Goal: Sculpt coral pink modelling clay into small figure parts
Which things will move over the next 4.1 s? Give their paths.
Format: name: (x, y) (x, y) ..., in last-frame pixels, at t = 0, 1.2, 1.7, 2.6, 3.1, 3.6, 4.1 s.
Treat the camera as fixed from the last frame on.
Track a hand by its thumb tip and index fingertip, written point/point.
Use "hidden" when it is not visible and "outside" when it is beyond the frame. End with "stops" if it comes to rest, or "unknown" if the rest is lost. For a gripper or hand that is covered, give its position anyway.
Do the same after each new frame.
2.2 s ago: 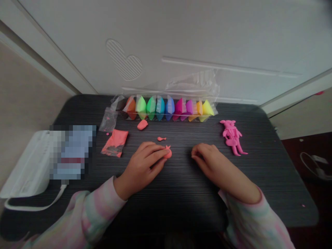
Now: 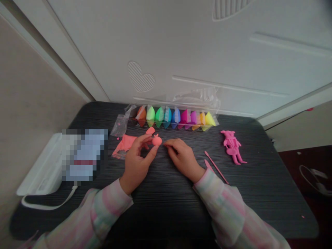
tiny coral clay scrap: hidden (166, 153) (170, 156) (172, 155) (172, 156) (174, 156) (174, 162)
right hand: (168, 147)/(162, 147) (161, 157)/(164, 157) (167, 164)/(167, 151) (171, 158)/(168, 157) (172, 159)/(170, 157) (172, 159)/(173, 158) (166, 167)/(174, 166)

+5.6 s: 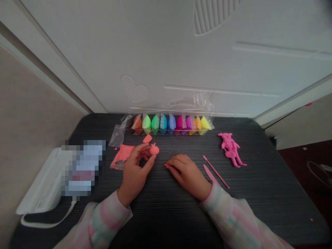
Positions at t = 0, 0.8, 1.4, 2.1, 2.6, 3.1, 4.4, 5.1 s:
coral clay ball with small ears: (155, 150) (155, 150) (154, 150) (167, 162) (168, 161) (169, 159) (168, 163) (211, 137)
left hand: (154, 156)/(149, 145) (155, 156)/(149, 145) (154, 156)/(149, 145) (163, 168)/(161, 153) (164, 166)/(166, 159) (164, 167)/(169, 155) (164, 166)/(164, 160) (166, 170)/(169, 167)
right hand: (167, 168)/(164, 167) (170, 167)/(165, 165) (165, 168)/(162, 168) (167, 169)/(167, 160) (168, 167)/(168, 163) (169, 166)/(169, 160) (167, 169)/(167, 160) (210, 140)/(212, 136)

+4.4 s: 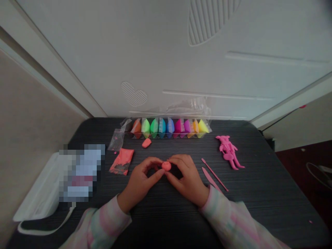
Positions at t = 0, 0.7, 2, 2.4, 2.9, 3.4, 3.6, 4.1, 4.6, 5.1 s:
coral clay ball with small ears: (167, 166) (209, 140) (205, 145) stops
tiny coral clay scrap: hidden (166, 170) hidden hidden (158, 166) (166, 166) (167, 166) (170, 168) (171, 172) (171, 171)
small coral clay chunk: (146, 143) (146, 143) (146, 143) (146, 143) (146, 143) (146, 143) (146, 143) (148, 143) (160, 153) (170, 168)
left hand: (163, 170)/(163, 163) (165, 173)/(168, 170) (159, 171)/(167, 171) (160, 168)/(165, 170) (162, 165)/(164, 166) (166, 166)/(163, 154) (162, 161)/(161, 152) (150, 148)/(152, 142) (161, 155)/(159, 148) (171, 171)/(166, 163)
right hand: (166, 172)/(166, 164) (208, 142)/(210, 139) (204, 145)/(207, 140) (210, 142)/(213, 137) (209, 146)/(205, 140) (167, 171)/(162, 169) (168, 169)/(164, 169) (170, 169)/(167, 170) (170, 172)/(167, 170) (171, 174)/(167, 167)

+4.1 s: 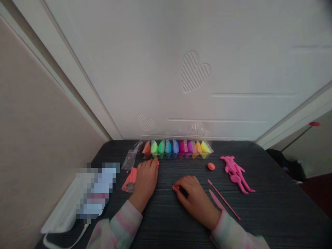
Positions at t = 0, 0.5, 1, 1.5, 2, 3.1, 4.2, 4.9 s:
small coral clay chunk: (157, 163) (167, 172) (176, 186) (174, 190) (163, 173) stops
larger soft coral clay lump: hidden hidden hidden hidden (194, 186) (193, 191) (189, 188) (185, 179)
left hand: (158, 167)/(161, 162) (168, 174)/(166, 167) (177, 189)/(173, 182) (178, 192)/(175, 189) (166, 172)/(164, 170) (164, 172)/(161, 166) (164, 173)/(162, 172) (164, 173)/(161, 171)
right hand: (177, 189)/(174, 190) (177, 191)/(174, 189) (177, 193)/(173, 185) (177, 194)/(175, 192) (195, 184)/(195, 183) (192, 181)/(193, 192) (185, 175)/(182, 175) (188, 178)/(187, 174)

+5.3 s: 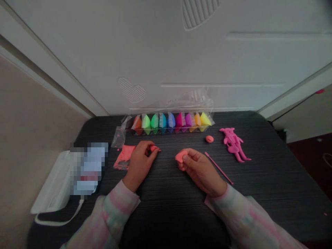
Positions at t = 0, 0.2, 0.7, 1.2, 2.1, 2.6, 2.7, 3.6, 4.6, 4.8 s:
larger soft coral clay lump: (181, 156) (184, 158) (182, 153) (181, 155) (180, 155) (182, 158) (180, 158) (193, 157) (190, 161) (182, 165)
left hand: (157, 149)/(155, 147) (157, 149)/(155, 147) (154, 148)/(155, 143) (154, 147)/(155, 143) (158, 149)/(156, 146) (155, 149)/(155, 146) (152, 148)/(155, 145) (158, 151)/(161, 141) (158, 156)/(162, 145) (161, 158)/(165, 148)
right hand: (182, 156)/(179, 156) (184, 154)/(187, 162) (183, 150)/(180, 154) (182, 153)/(179, 149) (183, 156)/(179, 151) (178, 153)/(182, 156) (178, 153)/(179, 155) (192, 145)/(194, 161) (184, 157)/(183, 159) (183, 153)/(176, 155)

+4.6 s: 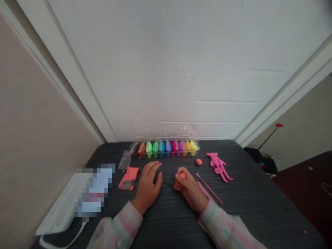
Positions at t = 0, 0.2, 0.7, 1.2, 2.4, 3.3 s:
larger soft coral clay lump: (183, 176) (178, 180) (176, 181) (169, 177) (169, 179) (168, 181)
left hand: (159, 173)/(162, 164) (161, 175)/(165, 167) (177, 187)/(178, 178) (172, 181)/(171, 181) (169, 174)/(172, 183) (171, 181)/(163, 183)
right hand: (178, 171)/(178, 176) (178, 169)/(173, 173) (180, 168)/(171, 172) (176, 172)/(169, 172) (170, 186)/(166, 173) (169, 187)/(165, 179)

